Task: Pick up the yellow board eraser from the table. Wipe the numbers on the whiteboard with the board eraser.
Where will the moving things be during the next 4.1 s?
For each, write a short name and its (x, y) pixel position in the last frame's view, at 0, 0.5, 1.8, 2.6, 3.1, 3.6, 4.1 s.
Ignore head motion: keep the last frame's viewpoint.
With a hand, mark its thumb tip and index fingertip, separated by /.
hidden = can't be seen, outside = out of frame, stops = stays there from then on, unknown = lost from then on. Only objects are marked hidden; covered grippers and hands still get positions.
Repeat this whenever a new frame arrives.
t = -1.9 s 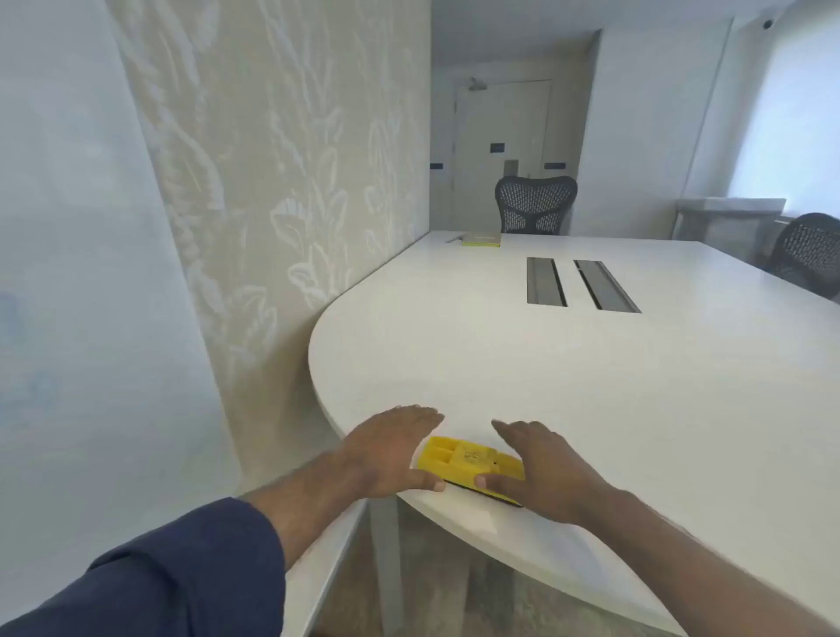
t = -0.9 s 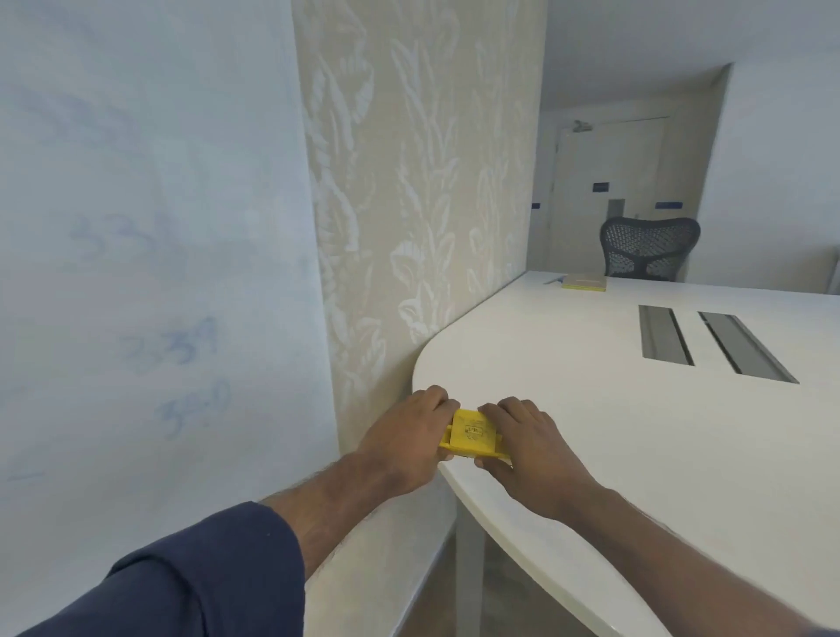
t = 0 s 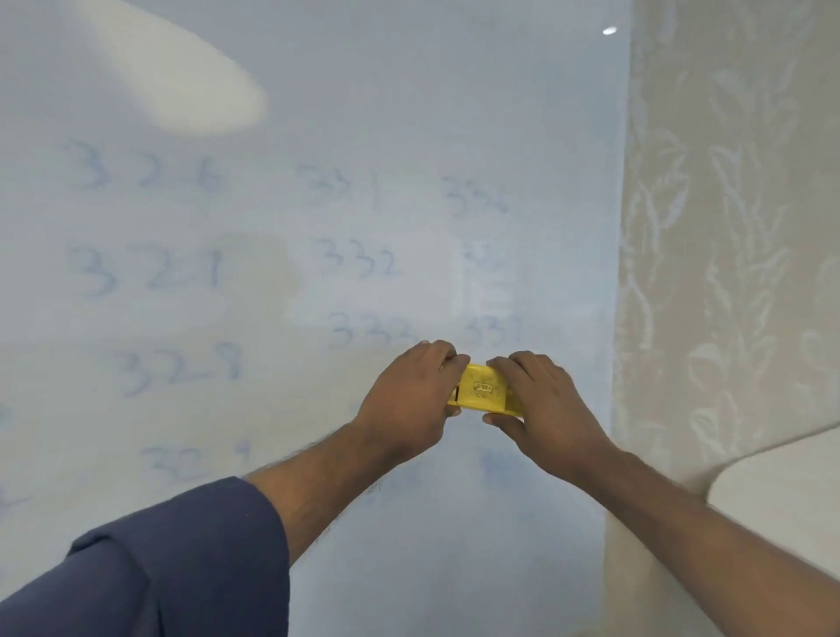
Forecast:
yellow board eraser: (483, 389) (254, 331) outside outside outside outside outside
left hand: (449, 399)/(456, 353) (220, 358)/(227, 297) outside outside outside outside outside
right hand: (481, 416)/(485, 367) (266, 365)/(276, 307) outside outside outside outside outside

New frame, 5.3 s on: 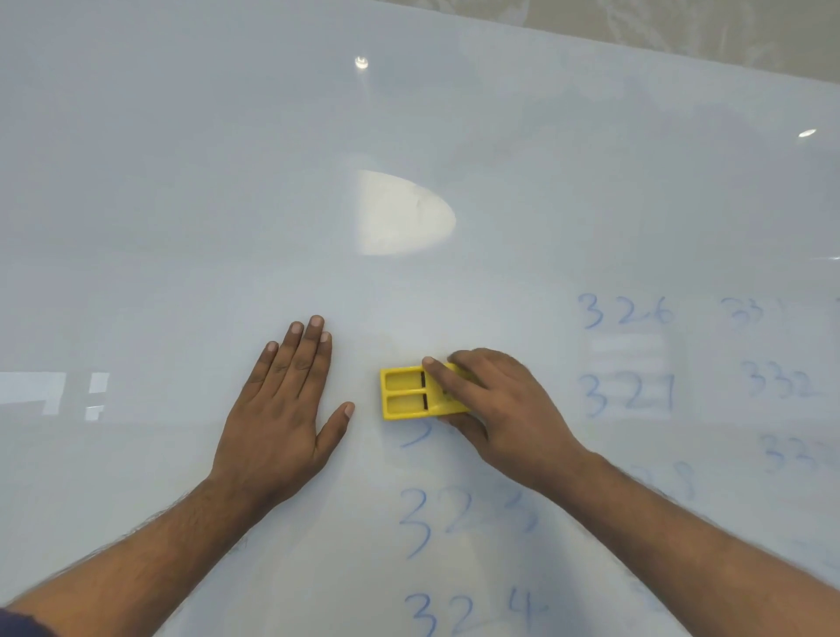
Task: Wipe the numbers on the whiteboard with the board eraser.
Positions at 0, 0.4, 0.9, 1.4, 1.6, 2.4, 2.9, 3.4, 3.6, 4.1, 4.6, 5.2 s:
yellow board eraser: (438, 391) (429, 387) (442, 397) (480, 420) (471, 403) (487, 484) (496, 476) (510, 485) (497, 545) (458, 514) (458, 477) (460, 510)
left hand: (342, 398)/(319, 332) (335, 415)/(323, 354) (336, 426)/(321, 364) (338, 439)/(320, 376) (340, 441)/(323, 380) (354, 458)/(336, 397) (357, 485)/(338, 422) (361, 506)/(341, 441) (359, 513)/(340, 448) (360, 520)/(340, 455) (357, 532)/(342, 468) (353, 557)/(342, 491)
right hand: (445, 404)/(436, 355) (432, 404)/(429, 352) (441, 418)/(438, 366) (482, 434)/(478, 384) (473, 421)/(472, 370) (493, 495)/(482, 446) (504, 499)/(496, 449) (515, 498)/(510, 448) (509, 556)/(496, 508) (471, 534)/(460, 484) (465, 490)/(463, 439) (467, 528)/(463, 472)

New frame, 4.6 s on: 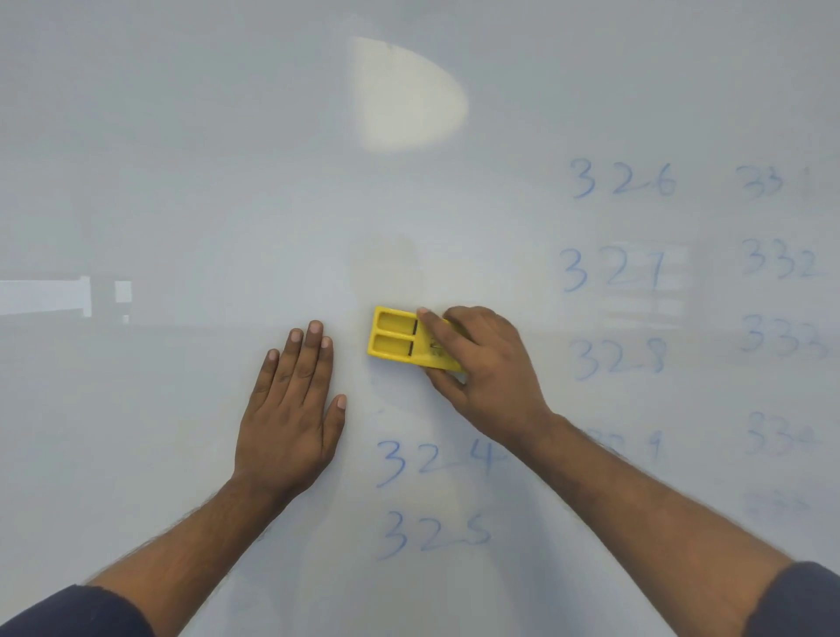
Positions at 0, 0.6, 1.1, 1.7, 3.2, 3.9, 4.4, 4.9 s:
yellow board eraser: (425, 341) (427, 371) (443, 449) (446, 451) (484, 529) (463, 570) (412, 542) (424, 519)
left hand: (333, 389)/(316, 333) (330, 410)/(318, 354) (332, 432)/(318, 377) (331, 450)/(320, 398) (331, 481)/(321, 429) (334, 494)/(323, 441) stops
right hand: (432, 354)/(432, 306) (433, 387)/(431, 337) (449, 456)/(442, 413) (451, 464)/(445, 422) (501, 544)/(485, 502) (486, 583)/(459, 544) (429, 554)/(413, 511) (438, 537)/(422, 491)

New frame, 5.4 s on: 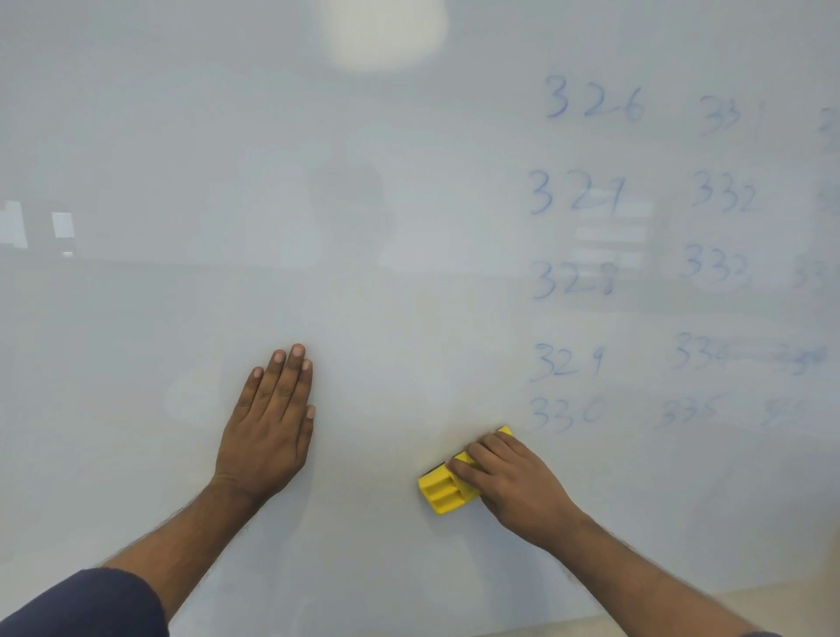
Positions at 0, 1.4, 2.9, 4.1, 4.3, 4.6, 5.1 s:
yellow board eraser: (465, 475) (648, 113) (602, 73) (616, 142) (615, 207) (620, 159) (617, 172)
left hand: (304, 400)/(296, 353) (513, 102)/(493, 33) (503, 122)/(490, 57) (496, 160)/(484, 98) (495, 166)/(483, 107) (492, 189)/(479, 131) (490, 205)/(476, 149)
right hand: (484, 485)/(455, 464) (643, 137)/(653, 72) (591, 104)/(609, 37) (611, 167)/(623, 114) (616, 215)/(615, 169) (617, 175)/(629, 122) (611, 185)/(621, 135)

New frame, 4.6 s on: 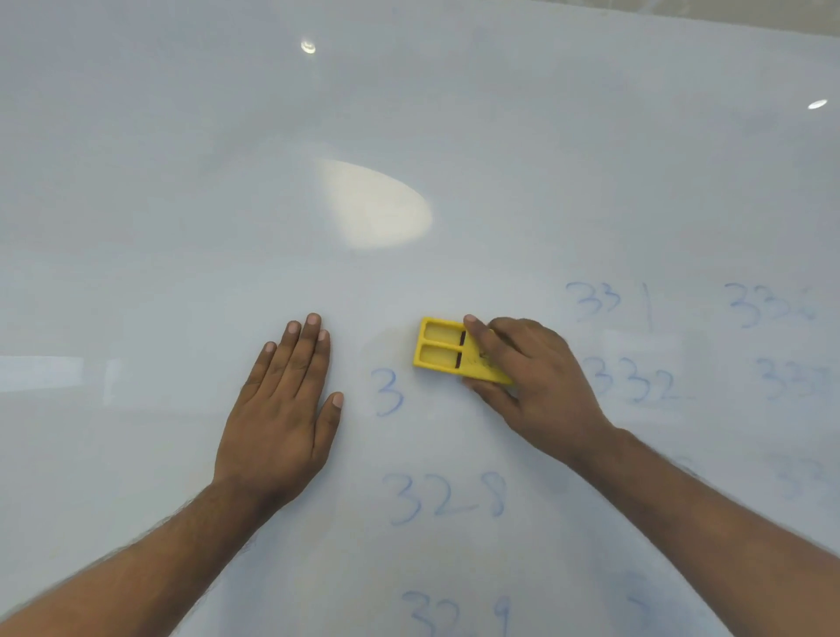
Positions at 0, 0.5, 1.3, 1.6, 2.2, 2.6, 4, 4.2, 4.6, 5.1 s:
yellow board eraser: (474, 353) (474, 367) (402, 389) (450, 461) (444, 515) (436, 540) (483, 623) (461, 581) outside outside
left hand: (329, 389)/(315, 331) (328, 408)/(313, 348) (321, 440)/(307, 379) (320, 449)/(304, 387) (315, 469)/(301, 407) (313, 488)/(299, 424) (311, 556)/(293, 488) (311, 561)/(292, 495) (319, 606)/(302, 532) (329, 626)/(314, 551)
right hand: (473, 370)/(476, 315) (468, 381)/(472, 328) (402, 414)/(404, 362) (451, 470)/(444, 416) (450, 519)/(440, 465) (443, 551)/(433, 497) (489, 630)/(479, 576) (461, 596)/(466, 541) outside/(481, 612) outside

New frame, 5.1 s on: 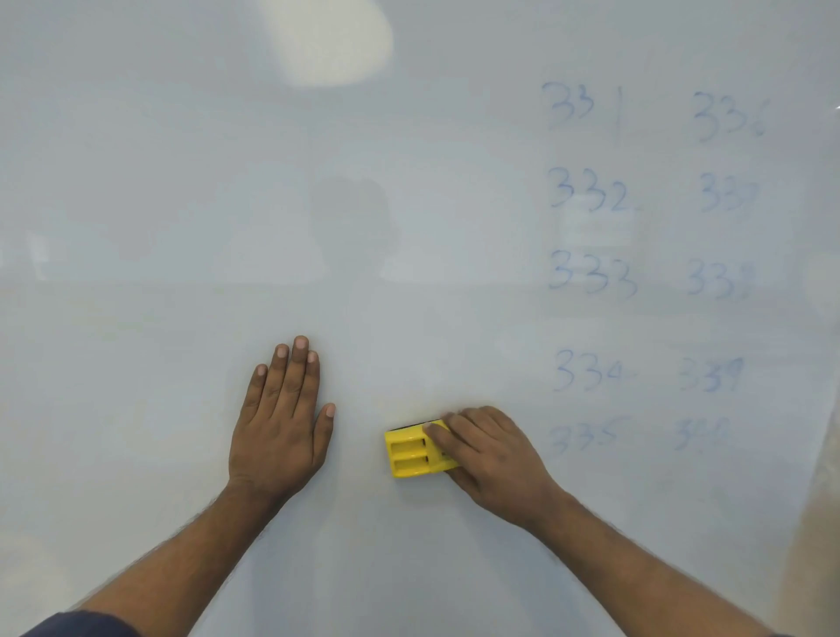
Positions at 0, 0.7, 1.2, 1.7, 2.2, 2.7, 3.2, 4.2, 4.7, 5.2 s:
yellow board eraser: (437, 447) (444, 458) (413, 488) (476, 399) (487, 498) (555, 342) (631, 204) (616, 148) (617, 173) (610, 202)
left hand: (322, 397)/(302, 344) (322, 401)/(305, 351) (321, 400)/(305, 351) (319, 402)/(302, 351) (333, 407)/(314, 354) (415, 299)/(397, 240) (482, 187)/(461, 121) (495, 140)/(480, 74) (494, 157)/(478, 95) (497, 194)/(485, 135)
right hand: (449, 447)/(438, 415) (454, 462)/(440, 432) (434, 493)/(413, 469) (480, 411)/(478, 374) (488, 506)/(476, 470) (556, 356)/(549, 307) (632, 219)/(632, 162) (616, 161)/(613, 109) (620, 185)/(609, 143) (613, 222)/(611, 176)

